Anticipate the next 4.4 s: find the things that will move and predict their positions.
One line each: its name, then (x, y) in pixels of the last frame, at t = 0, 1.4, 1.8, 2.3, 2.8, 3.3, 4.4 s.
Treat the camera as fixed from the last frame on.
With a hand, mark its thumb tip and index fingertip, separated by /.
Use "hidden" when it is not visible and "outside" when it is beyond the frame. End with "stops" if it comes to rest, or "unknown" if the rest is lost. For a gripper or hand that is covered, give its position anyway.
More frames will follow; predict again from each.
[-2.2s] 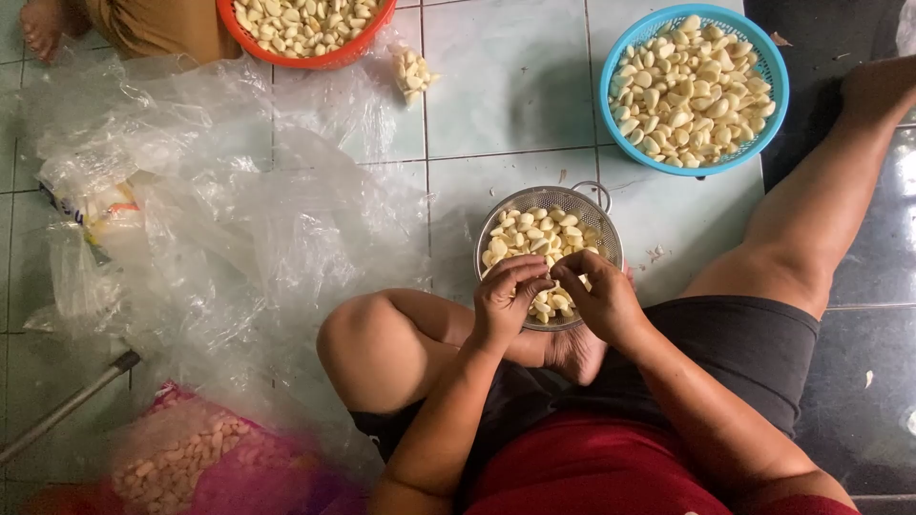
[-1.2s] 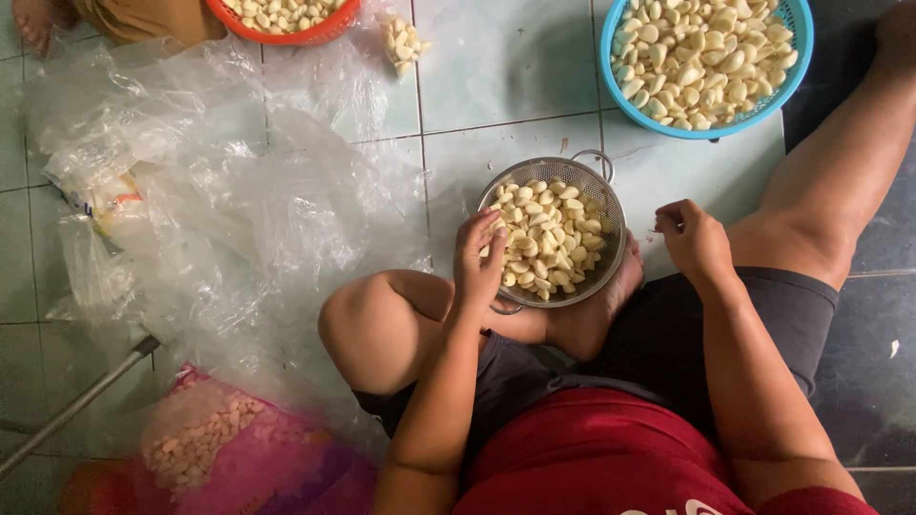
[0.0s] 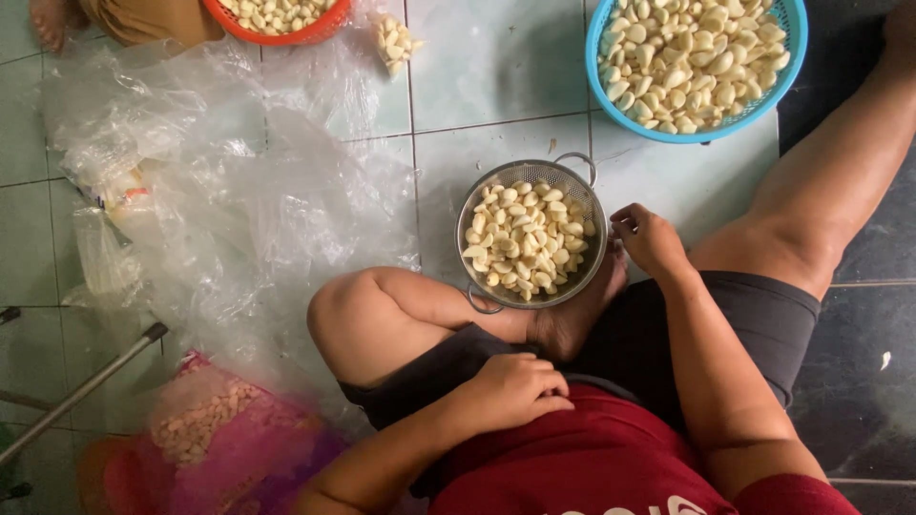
left hand: (572, 406)/(563, 399) (556, 295)/(548, 287) (529, 256)/(517, 221) (538, 293)/(527, 247) (540, 287)/(530, 241) (520, 273)/(512, 236) (548, 258)/(539, 230)
right hand: (616, 225)/(615, 222) (614, 229)/(612, 223) (614, 225)/(611, 220) (609, 224)/(608, 213) (610, 233)/(613, 220) (612, 237)/(609, 217) (611, 209)/(613, 191)

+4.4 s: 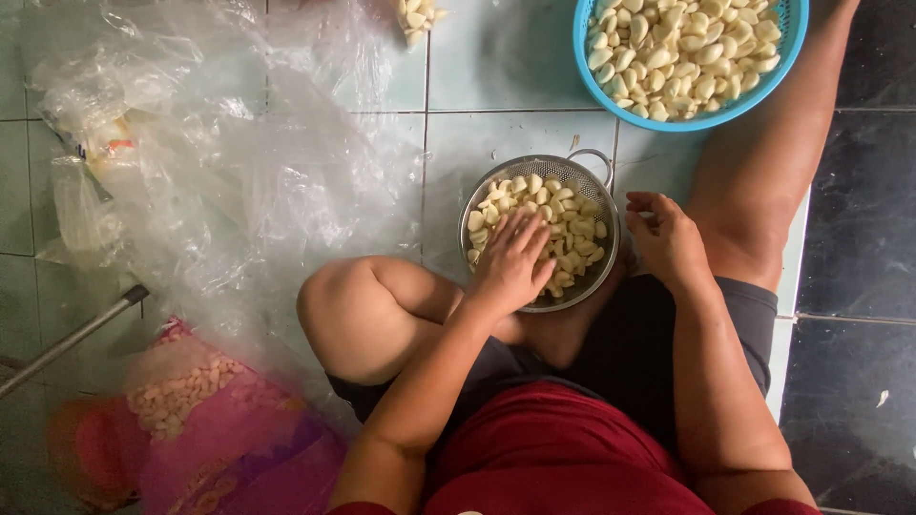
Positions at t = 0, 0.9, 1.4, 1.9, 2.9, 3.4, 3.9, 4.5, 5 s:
peeled garlic clove: hidden (535, 205) (542, 242) (541, 247) hidden hidden hidden hidden hidden
left hand: (558, 261)/(552, 230) (534, 217)/(530, 195) (541, 252)/(540, 233) (545, 256)/(544, 249) (496, 242)/(500, 223) (500, 240)/(509, 232) (478, 265)/(478, 255) (490, 260)/(482, 258) (496, 260)/(495, 255)
right hand: (631, 216)/(634, 196) (610, 211)/(615, 199) (546, 252)/(544, 234) (544, 250)/(538, 241) (728, 168)/(723, 159) (679, 174)/(675, 168) (654, 184)/(652, 176) (644, 192)/(643, 182) (639, 195)/(638, 185)

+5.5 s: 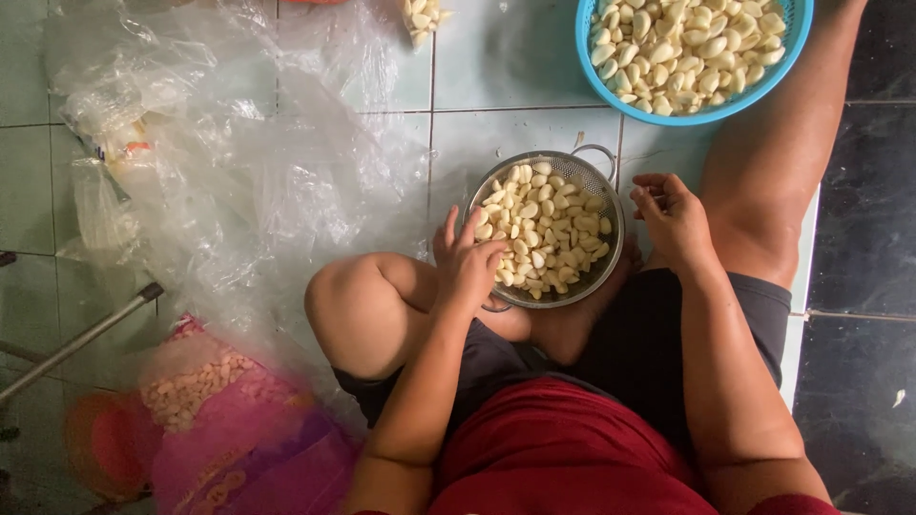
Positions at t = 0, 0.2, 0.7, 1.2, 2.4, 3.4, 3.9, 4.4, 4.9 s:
left hand: (501, 256)/(504, 249) (508, 255)/(506, 240) (572, 290)/(564, 261) (512, 221)/(520, 195) (520, 280)/(505, 225) (565, 248)/(582, 193) (553, 265)/(546, 245) (539, 281)/(537, 256) (532, 230)/(538, 206)
right hand: (641, 195)/(639, 183) (633, 197)/(631, 186) (626, 197)/(624, 187) (623, 199)/(621, 189) (623, 201)/(622, 191) (621, 202)/(620, 189) (624, 204)/(623, 193) (621, 209)/(620, 196) (616, 213)/(617, 200)

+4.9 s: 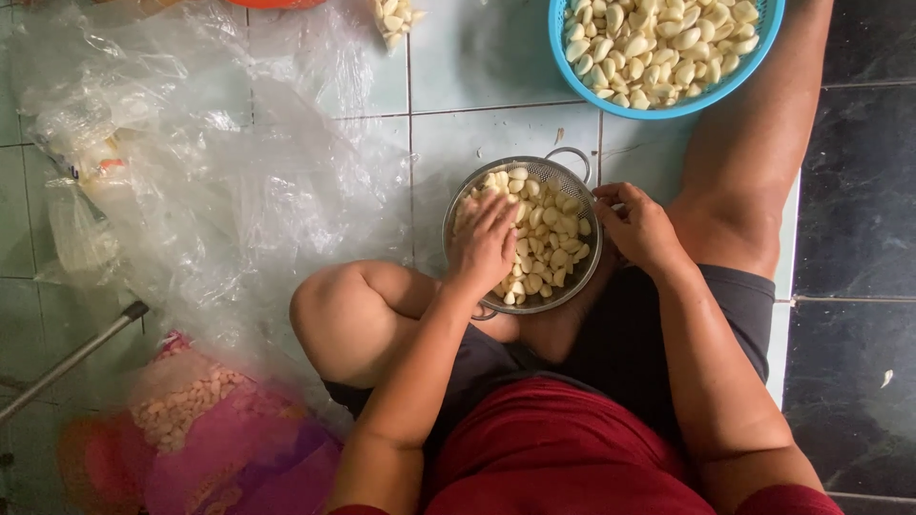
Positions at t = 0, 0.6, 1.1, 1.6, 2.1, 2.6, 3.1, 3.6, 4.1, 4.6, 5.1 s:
small clear plastic garlic bag: (395, 16) (395, 16) (395, 16) (395, 16) (395, 16) (395, 16) (395, 16) (395, 16) (414, 9) (438, 128) (500, 304)
left hand: (516, 230)/(520, 206) (459, 223)/(449, 195) (460, 221)/(451, 193) (459, 222)/(450, 209) (455, 227)/(454, 212) (456, 224)/(454, 209) (456, 220)/(448, 212) (451, 99)/(432, 71) (439, 28)/(421, 16) (453, 146)/(455, 128) (510, 313)/(526, 300)
right hand: (598, 210)/(599, 196) (541, 236)/(538, 231) (521, 250)/(527, 240) (643, 171)/(640, 156) (484, 285)/(478, 270) (537, 229)/(541, 203) (547, 221)/(546, 203) (573, 213)/(571, 194) (560, 211)/(558, 202) (556, 213)/(557, 202) (521, 275)/(518, 256)

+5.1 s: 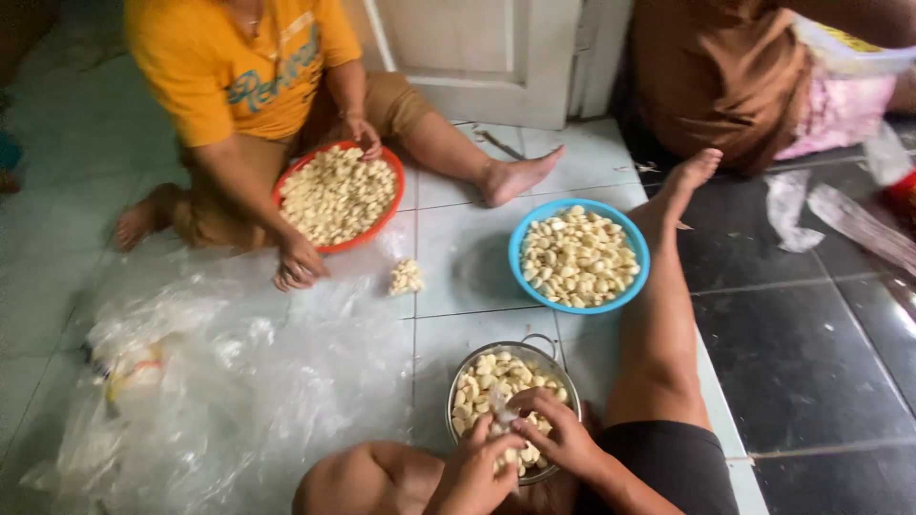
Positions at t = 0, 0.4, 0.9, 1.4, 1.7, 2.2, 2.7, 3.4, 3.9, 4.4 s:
small clear plastic garlic bag: (504, 441) (505, 449) (503, 462) (507, 451) (506, 451) (508, 449) (502, 452) (499, 437) (520, 435) (536, 413)
left hand: (511, 464)/(523, 449) (514, 472)/(502, 406) (496, 430)/(493, 410) (501, 435)/(501, 432) (496, 438)/(499, 441) (496, 434)/(492, 428) (509, 453)/(498, 418) (471, 411)/(489, 400) (480, 424)/(501, 414) (510, 435)/(521, 420)
right hand: (515, 423)/(511, 410) (515, 427)/(510, 419) (507, 426)/(507, 422) (509, 433)/(509, 419) (510, 429)/(515, 416) (501, 448)/(511, 435) (512, 437)/(514, 438) (520, 487)/(527, 396) (538, 477)/(535, 419) (557, 414)/(531, 393)

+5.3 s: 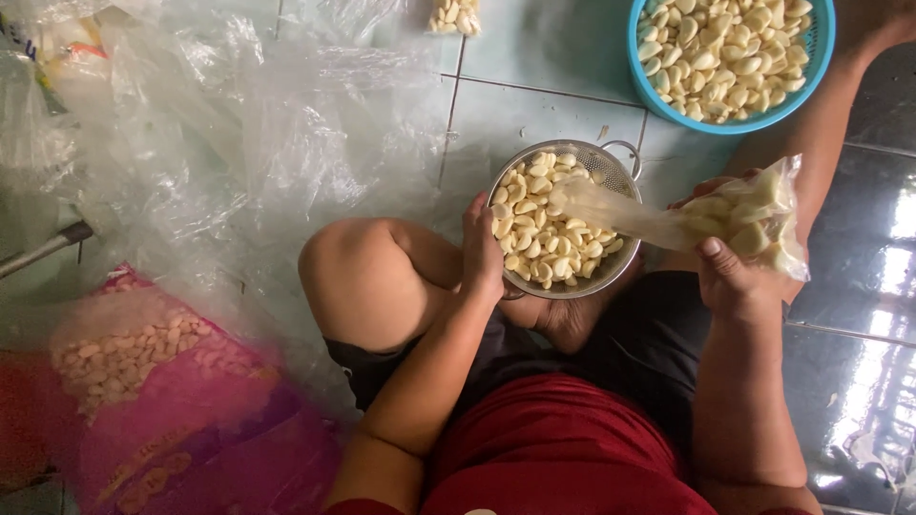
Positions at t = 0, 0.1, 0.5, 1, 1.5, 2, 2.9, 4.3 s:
small clear plastic garlic bag: (733, 220) (733, 222) (733, 225) (720, 236) (720, 236) (718, 234) (710, 194) (744, 190)
left hand: (483, 210)/(484, 193) (482, 210)/(485, 193) (495, 195)/(496, 185) (508, 187)/(503, 203) (518, 196)/(516, 202) (525, 198)/(522, 196) (494, 182)/(506, 183) (512, 182)/(494, 170)
right hand: (704, 248)/(748, 174) (701, 250)/(741, 178) (700, 252)/(740, 179) (681, 263)/(734, 195) (680, 262)/(727, 201) (680, 250)/(733, 193) (660, 219)/(725, 151) (782, 159)/(818, 156)

